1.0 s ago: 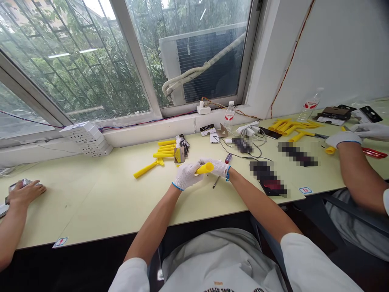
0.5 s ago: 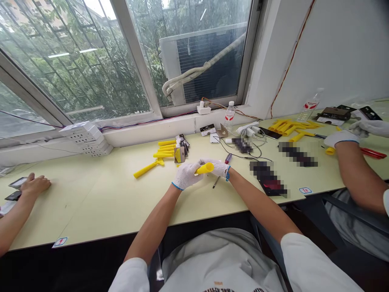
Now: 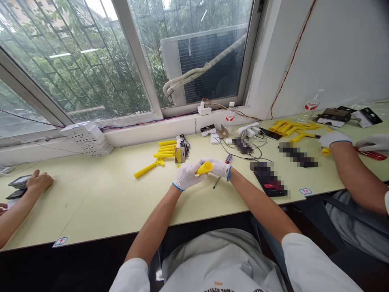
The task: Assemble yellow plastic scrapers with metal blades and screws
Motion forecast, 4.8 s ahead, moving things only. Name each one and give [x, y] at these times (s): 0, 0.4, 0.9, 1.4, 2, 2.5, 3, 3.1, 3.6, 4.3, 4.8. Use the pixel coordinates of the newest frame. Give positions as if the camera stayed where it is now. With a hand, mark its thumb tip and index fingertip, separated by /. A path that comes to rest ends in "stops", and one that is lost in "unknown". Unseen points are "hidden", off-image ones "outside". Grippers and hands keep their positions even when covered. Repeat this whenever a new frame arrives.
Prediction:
yellow plastic scraper: [203, 170] [206, 177] [192, 178] [198, 182] [201, 195] [200, 197] [199, 198] [199, 198] [200, 198] [199, 197] [203, 200]
left hand: [200, 172]/[198, 172] [203, 179]/[203, 176] [200, 188]/[200, 185] [205, 197]/[205, 193] [209, 210]/[207, 205] stops
right hand: [198, 163]/[196, 164] [201, 170]/[201, 173] [199, 178]/[197, 178] [203, 189]/[200, 189] [205, 200]/[206, 200] [206, 200]/[206, 201] [207, 202]/[206, 200] stops

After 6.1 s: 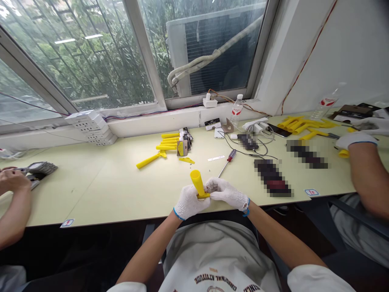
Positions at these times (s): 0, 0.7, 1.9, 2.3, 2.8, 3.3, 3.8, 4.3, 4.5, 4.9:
yellow plastic scraper: [199, 186] [207, 200] [212, 203] [195, 178] [194, 177] [186, 173] [181, 171] stops
red and blue handled screwdriver: [226, 165] [226, 165] [226, 165] [226, 165] [226, 165] [226, 165] [227, 170] [229, 175] stops
left hand: [207, 198]/[207, 193] [210, 203]/[208, 201] [210, 206]/[211, 202] [206, 192]/[204, 188] [204, 190]/[201, 187] [201, 188]/[197, 183] [196, 181]/[191, 179] [195, 182]/[191, 179] [195, 182]/[191, 179] [198, 184]/[192, 180]
right hand: [209, 196]/[207, 191] [211, 199]/[210, 196] [212, 200]/[212, 197] [212, 194]/[210, 190] [211, 193]/[207, 185] [212, 184]/[214, 176] stops

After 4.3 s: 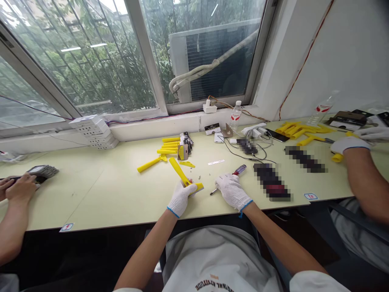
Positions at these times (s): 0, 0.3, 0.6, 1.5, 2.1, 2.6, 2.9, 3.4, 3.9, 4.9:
yellow plastic scraper: [182, 174] [182, 175] [182, 175] [207, 198] [204, 192] [203, 191] [200, 186] [195, 181] [194, 181] [196, 184]
red and blue handled screwdriver: [229, 178] [230, 178] [231, 181] [230, 183] [229, 185] [229, 185] [229, 184] [229, 185] [230, 186] [232, 187]
left hand: [196, 186]/[192, 183] [196, 186]/[192, 183] [198, 187]/[193, 184] [206, 203]/[205, 202] [207, 204]/[206, 202] [207, 206]/[207, 201] [208, 205]/[207, 198] [209, 202]/[204, 192] [206, 194]/[203, 189] [207, 194]/[204, 190]

